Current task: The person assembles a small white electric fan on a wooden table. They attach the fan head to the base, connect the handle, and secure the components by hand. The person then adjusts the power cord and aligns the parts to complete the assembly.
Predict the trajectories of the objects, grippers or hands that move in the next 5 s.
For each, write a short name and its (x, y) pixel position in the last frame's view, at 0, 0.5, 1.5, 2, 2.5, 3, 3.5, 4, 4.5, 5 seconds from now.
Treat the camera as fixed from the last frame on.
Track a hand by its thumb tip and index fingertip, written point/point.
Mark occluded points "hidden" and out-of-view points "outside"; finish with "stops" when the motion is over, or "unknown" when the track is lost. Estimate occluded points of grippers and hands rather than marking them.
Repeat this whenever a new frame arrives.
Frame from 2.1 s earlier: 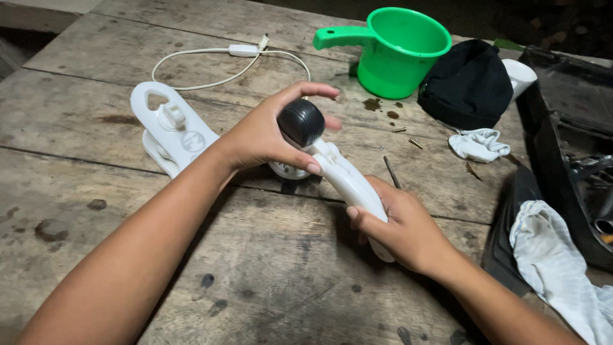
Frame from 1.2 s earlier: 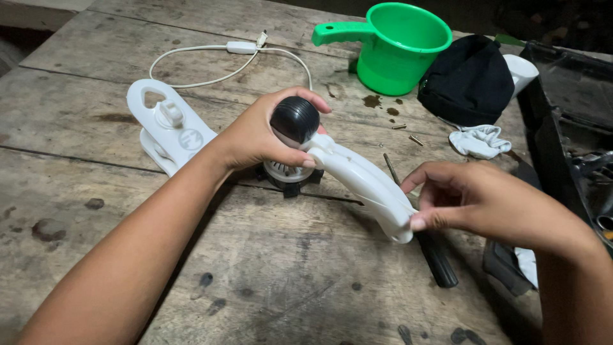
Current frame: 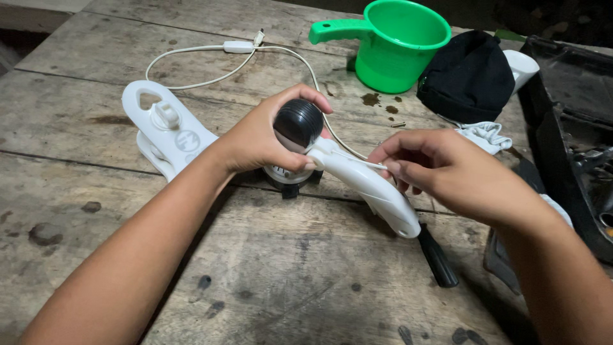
white curved fan handle half: (371, 190) (359, 190) (355, 187) (357, 186) (358, 187) (357, 185) (358, 181) (360, 183) stops
white curved fan handle half: (374, 176) (377, 177) (366, 168) (383, 172) (378, 166) (380, 165) (419, 186) (420, 188) (431, 193) (442, 206)
right hand: (386, 168)/(368, 162) (360, 179)/(357, 162) (366, 173)/(366, 163) (371, 168)/(362, 144) (364, 175)/(357, 150) (372, 177)/(364, 149) (386, 195)/(385, 157) (400, 201)/(394, 168) (400, 212)/(402, 175) (410, 227)/(400, 181)

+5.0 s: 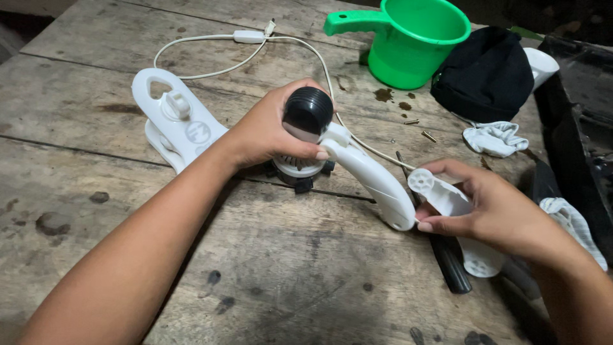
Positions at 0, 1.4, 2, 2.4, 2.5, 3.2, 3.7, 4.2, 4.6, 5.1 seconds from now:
white curved fan handle half: (375, 182) (373, 181) (370, 181) (369, 180) (369, 180) (368, 177) (362, 166) (364, 162) stops
white curved fan handle half: (452, 207) (395, 169) (395, 172) (394, 170) (395, 171) (373, 153) (364, 146) stops
right hand: (419, 227)/(409, 181) (366, 141)/(348, 139) (366, 140)/(353, 139) (371, 144)/(360, 132) (372, 146)/(361, 132) (363, 153)/(354, 139) (355, 183)/(375, 151) (357, 177)/(377, 143) (363, 172)/(378, 141) (360, 172)/(376, 142)

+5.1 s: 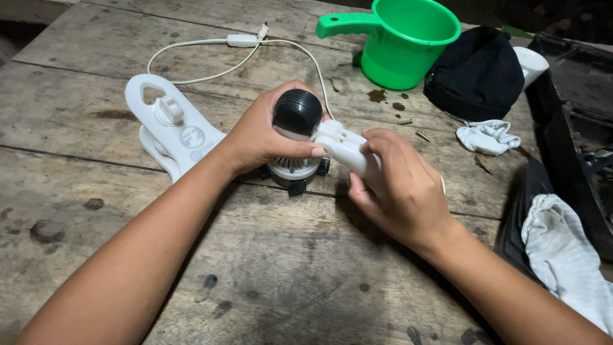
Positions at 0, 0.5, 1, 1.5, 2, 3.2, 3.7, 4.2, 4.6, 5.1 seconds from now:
black and white fan motor head: (296, 132) (295, 134) (295, 133) (295, 135) (303, 139) (329, 169) (323, 170) (322, 174) (322, 174) (306, 156)
white curved fan handle half: (357, 162) (359, 164) (358, 160) (356, 160) (369, 174) (410, 195) (414, 199) (413, 202) (414, 206) (383, 203)
white curved fan handle half: (355, 143) (358, 145) (359, 145) (360, 145) (372, 156) (398, 216) (409, 227) (407, 231) (412, 233) (385, 182)
left hand: (321, 155)/(319, 114) (320, 158)/(319, 115) (321, 158)/(319, 113) (322, 158)/(318, 113) (332, 161)/(325, 122) (362, 143)/(353, 133) (362, 150)/(350, 135) (364, 155)/(351, 148) (358, 178)/(350, 148) (331, 182)/(332, 135)
right hand: (354, 173)/(369, 143) (353, 178)/(373, 145) (357, 171)/(365, 136) (361, 172)/(367, 137) (359, 180)/(366, 147) (384, 173)/(369, 165) (387, 179)/(370, 171) (384, 180)/(366, 178) (380, 189)/(368, 186) (393, 218)/(379, 174)

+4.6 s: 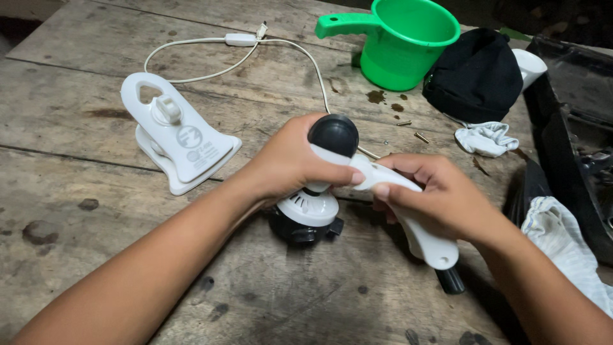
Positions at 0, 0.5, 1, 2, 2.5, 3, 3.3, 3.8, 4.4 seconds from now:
black and white fan motor head: (320, 175) (304, 157) (291, 146) (302, 158) (309, 162) (307, 160) stops
white curved fan handle half: (412, 208) (381, 204) (374, 191) (380, 204) (385, 209) (382, 200) (378, 193) stops
white curved fan handle half: (410, 235) (383, 184) (380, 175) (385, 185) (391, 189) (380, 176) (379, 173) stops
left hand: (356, 179)/(348, 150) (329, 183)/(331, 136) (314, 171)/(317, 125) (323, 184)/(330, 138) (327, 189)/(334, 145) (328, 184)/(334, 137) (327, 182)/(332, 132) stops
right hand: (378, 190)/(366, 187) (390, 220)/(378, 176) (417, 238)/(415, 207) (410, 191)/(412, 180) (412, 163)/(420, 154) (391, 188)/(400, 176) (386, 200)/(399, 187) (384, 202)/(396, 201) (386, 192)/(397, 171)

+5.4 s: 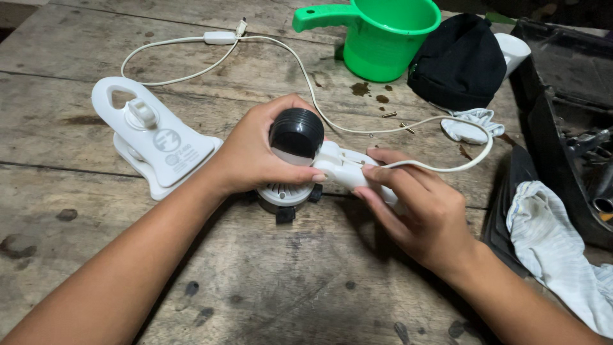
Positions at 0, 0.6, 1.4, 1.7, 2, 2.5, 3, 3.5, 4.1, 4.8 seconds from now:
black and white fan motor head: (292, 157) (293, 156) (296, 154) (299, 155) (297, 155) (293, 149) (279, 125) (287, 135) stops
white curved fan handle half: (359, 179) (364, 180) (365, 175) (370, 177) (367, 174) (371, 168) (360, 142) (365, 152) (362, 150) (352, 146)
white curved fan handle half: (360, 160) (361, 159) (362, 155) (366, 159) (365, 158) (371, 151) (362, 124) (362, 134) (360, 135) (354, 124)
left hand: (319, 181)/(316, 131) (322, 179)/(316, 132) (326, 174)/(315, 128) (325, 176)/(319, 129) (324, 175)/(320, 130) (322, 169)/(313, 121) (309, 147)/(294, 97) (312, 158)/(305, 110) (317, 157)/(305, 108) (315, 144)/(296, 103)
right hand: (361, 191)/(370, 170) (364, 198)/(375, 165) (366, 191)/(381, 164) (370, 188)/(378, 157) (369, 188)/(375, 166) (370, 185)/(377, 143) (405, 129)/(401, 118) (393, 115)/(401, 94) (363, 160)/(369, 107) (361, 153)/(374, 135)

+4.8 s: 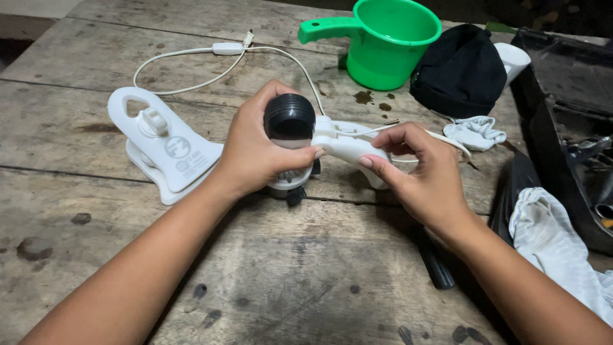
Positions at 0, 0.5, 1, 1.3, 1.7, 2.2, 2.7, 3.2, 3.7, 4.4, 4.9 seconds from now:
black and white fan motor head: (289, 141) (289, 141) (300, 145) (301, 143) (293, 133) (269, 157) (268, 165) (265, 160) (273, 167) (273, 165) (277, 176)
white curved fan handle half: (356, 152) (366, 147) (377, 146) (381, 144) (363, 155) (336, 182) (335, 183) (343, 172) (347, 171) (349, 173) (355, 183)
white curved fan handle half: (357, 131) (362, 130) (380, 127) (382, 126) (363, 137) (342, 164) (341, 166) (345, 153) (346, 154) (350, 154) (354, 165)
left hand: (320, 151)/(301, 112) (323, 150)/(301, 110) (338, 161)/(314, 113) (339, 162)/(316, 109) (322, 161)/(309, 108) (291, 184)/(289, 136) (299, 187)/(287, 139) (303, 173)/(280, 132) (309, 174)/(284, 139) (310, 178)/(288, 135) (311, 197)/(298, 149)
right hand: (365, 159)/(377, 141) (367, 160)/(386, 132) (374, 160)/(409, 133) (381, 159)/(413, 131) (389, 190)/(390, 115) (348, 180)/(328, 159) (337, 205)/(329, 150) (341, 192)/(362, 159) (351, 185)/(365, 155) (347, 188)/(370, 164) (348, 198)/(356, 154)

